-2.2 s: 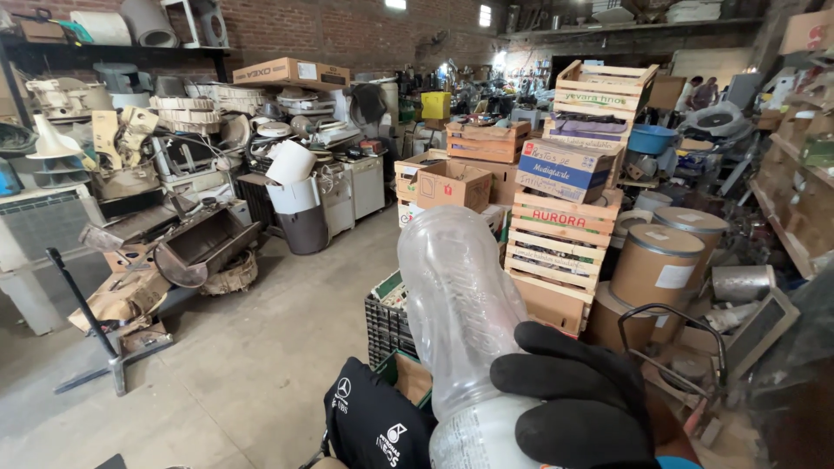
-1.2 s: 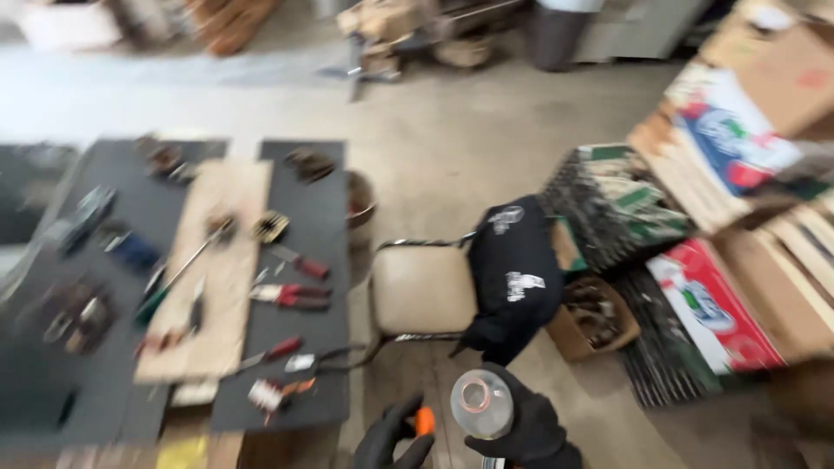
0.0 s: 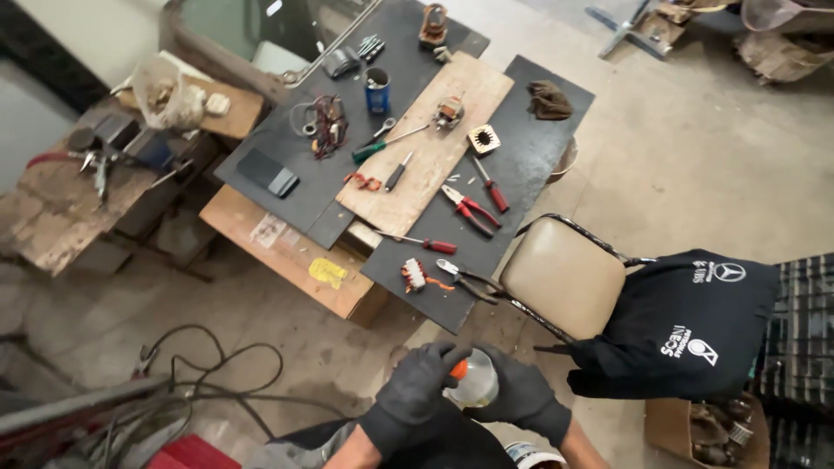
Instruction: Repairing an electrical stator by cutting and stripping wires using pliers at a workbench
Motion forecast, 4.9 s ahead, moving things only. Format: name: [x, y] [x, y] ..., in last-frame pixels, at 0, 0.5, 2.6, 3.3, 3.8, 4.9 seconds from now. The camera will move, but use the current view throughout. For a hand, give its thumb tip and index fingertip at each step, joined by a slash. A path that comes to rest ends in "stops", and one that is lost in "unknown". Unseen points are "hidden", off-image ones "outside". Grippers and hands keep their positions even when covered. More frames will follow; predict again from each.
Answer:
clear plastic bottle: [474, 379] [386, 356] hidden hidden hidden hidden
orange bottle cap: [457, 370] [356, 350] hidden hidden hidden hidden
left hand: [450, 392]/[470, 349] [361, 366]/[345, 328] unknown
right hand: [470, 413]/[476, 347] [391, 386]/[376, 331] unknown

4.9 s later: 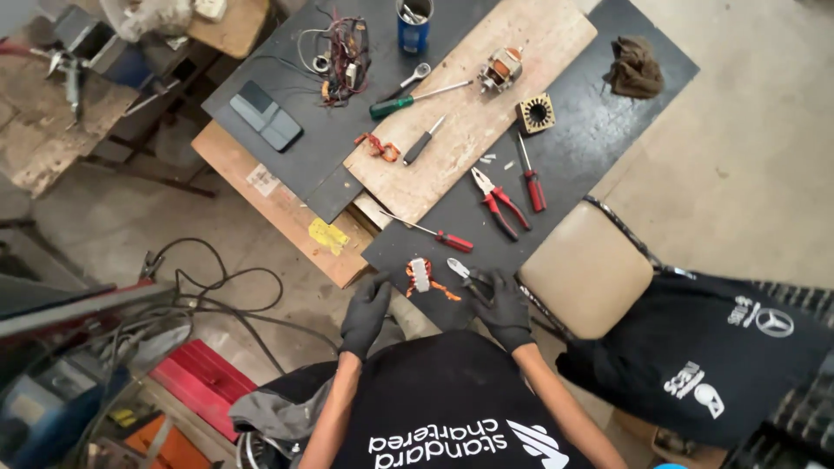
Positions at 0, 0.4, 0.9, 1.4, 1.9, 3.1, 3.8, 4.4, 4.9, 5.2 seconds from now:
small stator with copper windings: [418, 275] [414, 268] [415, 266] [411, 268] [441, 254] [423, 262] [412, 267] stops
black-handled cutting pliers: [469, 278] [466, 276] [481, 280] [492, 283] [488, 281] [472, 298] [479, 292] stops
left hand: [387, 281]/[388, 272] [433, 268]/[415, 261] [437, 272]/[420, 267] [428, 275]/[415, 268] [448, 272]/[444, 240] [429, 278]/[423, 246] [426, 281]/[406, 257] [405, 306]/[405, 294] [415, 311]/[412, 301] [420, 316]/[419, 303]
right hand: [472, 297]/[491, 269] [470, 297]/[484, 271] [479, 298]/[494, 289] [484, 290]/[494, 285] [485, 292]/[498, 289] [469, 317]/[475, 303] [479, 313]/[488, 302] stops

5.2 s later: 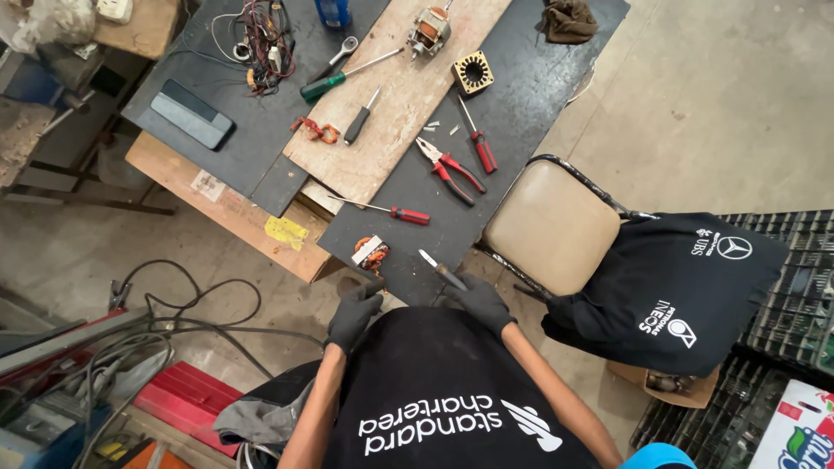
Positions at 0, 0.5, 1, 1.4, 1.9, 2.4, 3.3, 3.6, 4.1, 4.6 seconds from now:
small stator with copper windings: [370, 253] [371, 253] [363, 232] [365, 235] [385, 244] [398, 266] [419, 267] [419, 270] [381, 266] [374, 266]
black-handled cutting pliers: [442, 270] [443, 270] [446, 268] [446, 267] [452, 263] [460, 266] [459, 281] [459, 281] [422, 273] [421, 277]
left hand: [384, 297]/[383, 284] [386, 283]/[380, 283] [360, 249]/[362, 260] [356, 251]/[373, 268] [382, 262]/[386, 274] [366, 256]/[374, 275] [416, 269]/[407, 252] [429, 277]/[404, 237] [395, 281]/[374, 243] [391, 277]/[362, 244]
right hand: [441, 290]/[452, 279] [443, 290]/[454, 279] [444, 288]/[454, 280] [443, 287]/[455, 279] [452, 285]/[460, 276] [462, 285]/[467, 279] [454, 296]/[463, 289] [455, 297]/[464, 285] [436, 286]/[437, 279] [437, 290]/[434, 281]

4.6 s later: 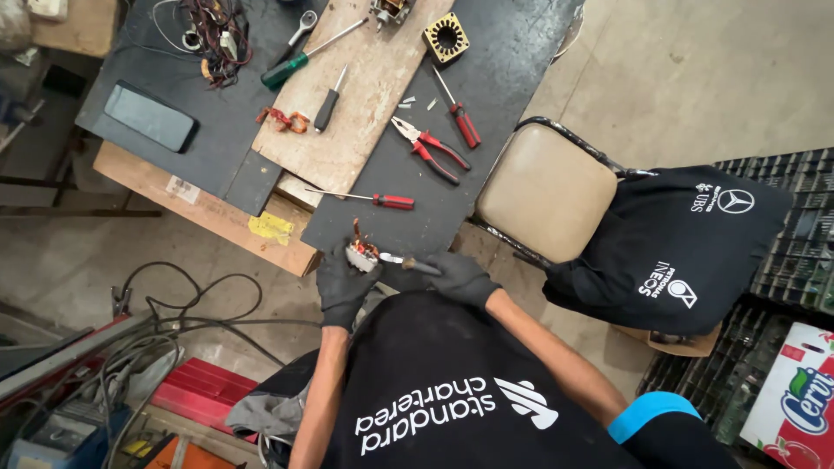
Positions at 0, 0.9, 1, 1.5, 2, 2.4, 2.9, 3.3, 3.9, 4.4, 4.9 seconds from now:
small stator with copper windings: [361, 255] [364, 251] [364, 252] [360, 242] [354, 236] [358, 246] [340, 233] [325, 223] [339, 237] [348, 243] [349, 245]
black-handled cutting pliers: [409, 263] [404, 260] [406, 261] [404, 266] [404, 271] [403, 266] [391, 257] [392, 260] [395, 252] stops
left hand: [379, 265]/[346, 234] [384, 265]/[347, 232] [386, 266]/[348, 231] [361, 235]/[342, 221] [348, 226]/[337, 221] [363, 236]/[338, 214] [347, 216]/[329, 224] [317, 202]/[314, 211] [331, 211]/[326, 228] [360, 234]/[333, 231] [369, 251]/[331, 231]
right hand: [426, 275]/[423, 266] [413, 277]/[417, 255] [409, 277]/[415, 256] [409, 272]/[415, 260] [414, 280]/[415, 264] [410, 272]/[402, 245] [403, 271]/[404, 252] [413, 271]/[408, 255] [406, 264]/[396, 240] [401, 262]/[396, 243] [400, 265]/[395, 250]

